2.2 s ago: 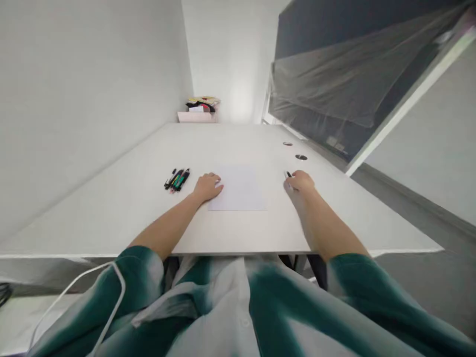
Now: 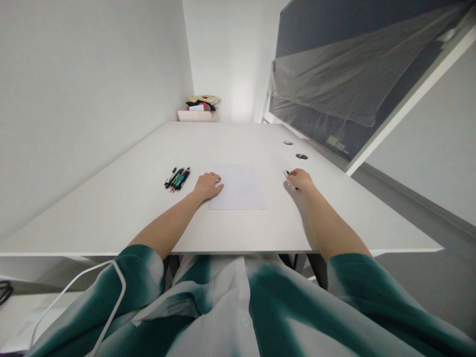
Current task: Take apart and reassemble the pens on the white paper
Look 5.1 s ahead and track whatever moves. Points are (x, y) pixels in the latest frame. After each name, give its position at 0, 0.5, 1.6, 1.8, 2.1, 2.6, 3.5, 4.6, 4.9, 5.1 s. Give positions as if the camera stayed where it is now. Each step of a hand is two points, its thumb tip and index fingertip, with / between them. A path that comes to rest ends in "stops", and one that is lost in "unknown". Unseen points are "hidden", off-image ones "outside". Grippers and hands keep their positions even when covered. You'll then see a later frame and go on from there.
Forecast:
green pen with black grip: (178, 179) (178, 179) (178, 179) (178, 179) (178, 179) hidden hidden (235, 176) stops
left hand: (222, 185)/(220, 181) (222, 185)/(220, 181) (223, 185)/(221, 181) (223, 185)/(220, 180) (222, 185)/(221, 180) (200, 174)/(199, 172) (184, 176)/(182, 176) (227, 181)/(226, 172) (225, 180)/(225, 177) (222, 179)/(222, 178)
right hand: (289, 180)/(288, 177) (288, 179)/(288, 177) (251, 185)/(250, 180) (251, 185)/(250, 180) (251, 185)/(251, 180) (251, 183)/(251, 179) (252, 183)/(251, 180) (243, 181)/(241, 179) (248, 181)/(247, 179) (248, 181)/(248, 177)

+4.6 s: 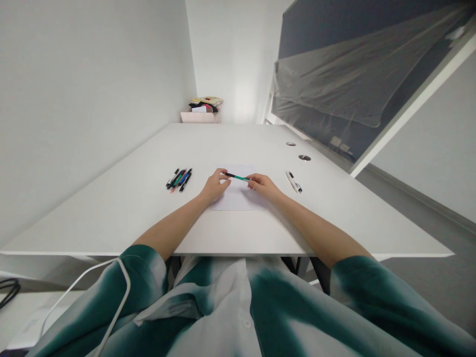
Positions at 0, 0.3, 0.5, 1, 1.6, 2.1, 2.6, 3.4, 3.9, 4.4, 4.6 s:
left hand: (229, 182)/(228, 173) (227, 181)/(228, 178) (225, 180)/(225, 179) stops
right hand: (246, 182)/(243, 180) (251, 182)/(249, 180) (250, 182)/(251, 179) (252, 181)/(255, 178) (252, 181)/(254, 179) stops

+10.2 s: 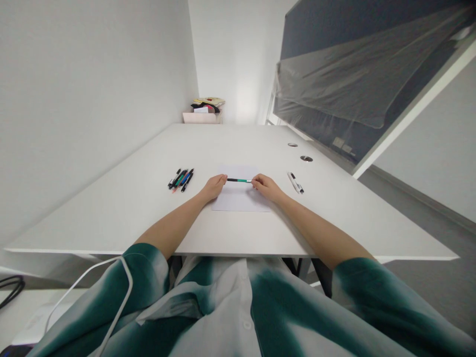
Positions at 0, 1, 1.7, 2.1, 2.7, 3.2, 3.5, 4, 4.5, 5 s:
green pen with black grip: (241, 180) (246, 182) (247, 184) (247, 185) (248, 186) (248, 185) (248, 186) (249, 185) (260, 179) (252, 184)
thin ink refill: hidden hidden hidden hidden hidden hidden hidden (234, 182) (225, 173) (231, 179)
left hand: (226, 175)/(223, 185) (230, 182)/(231, 182) (233, 183)/(232, 184) (232, 185)/(234, 184) (234, 187)/(236, 182) (232, 185)/(234, 185) (233, 185)/(236, 181) (231, 184)/(232, 184) (218, 175)/(219, 175) (225, 180)/(225, 180)
right hand: (251, 182)/(252, 184) (248, 185)/(245, 185) (248, 189)/(244, 183) (247, 187)/(244, 187) (248, 189)/(245, 186) (248, 188)/(244, 187) (248, 188)/(245, 186) (249, 188)/(246, 186) (263, 183)/(256, 180) (254, 187)/(249, 187)

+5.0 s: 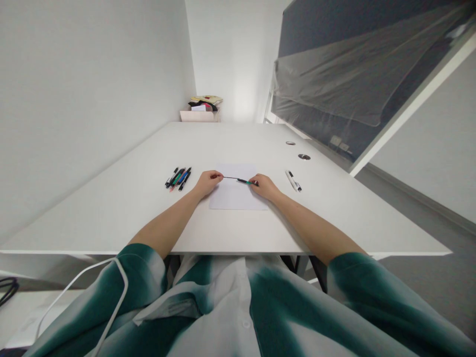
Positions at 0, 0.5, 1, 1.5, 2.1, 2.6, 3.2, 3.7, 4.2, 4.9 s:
thin ink refill: (229, 178) (235, 180) (242, 185) stops
left hand: (223, 178)/(223, 179) (228, 180)/(230, 181) (224, 181)/(226, 182) (236, 186)/(238, 187) (227, 188)/(228, 188) (214, 177)/(215, 176) (211, 179)/(212, 175) stops
right hand: (252, 185)/(247, 185) (245, 186)/(240, 182) (249, 187)/(247, 189) (240, 187)/(238, 189) (243, 191)/(242, 193) (265, 175)/(262, 173) (265, 179)/(262, 179) stops

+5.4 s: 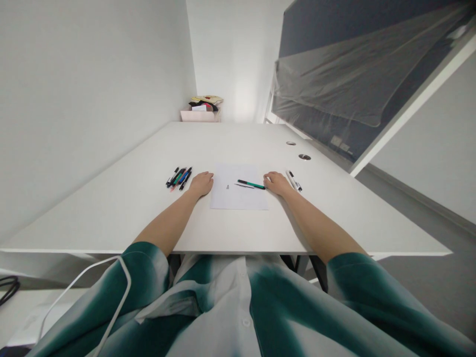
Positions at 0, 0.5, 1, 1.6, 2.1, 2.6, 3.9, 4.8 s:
left hand: (211, 178)/(213, 175) (238, 193)/(242, 186) (234, 188)/(236, 188) (233, 188)/(235, 190) (237, 188)/(238, 189) (237, 188)/(238, 183) (234, 188)/(236, 187) (235, 188)/(238, 189)
right hand: (266, 179)/(263, 178) (249, 186)/(244, 186) (247, 187)/(244, 186) (246, 190)/(244, 191) (243, 188)/(241, 189) (243, 188)/(240, 188) (246, 188)/(242, 189) (244, 189)/(241, 191)

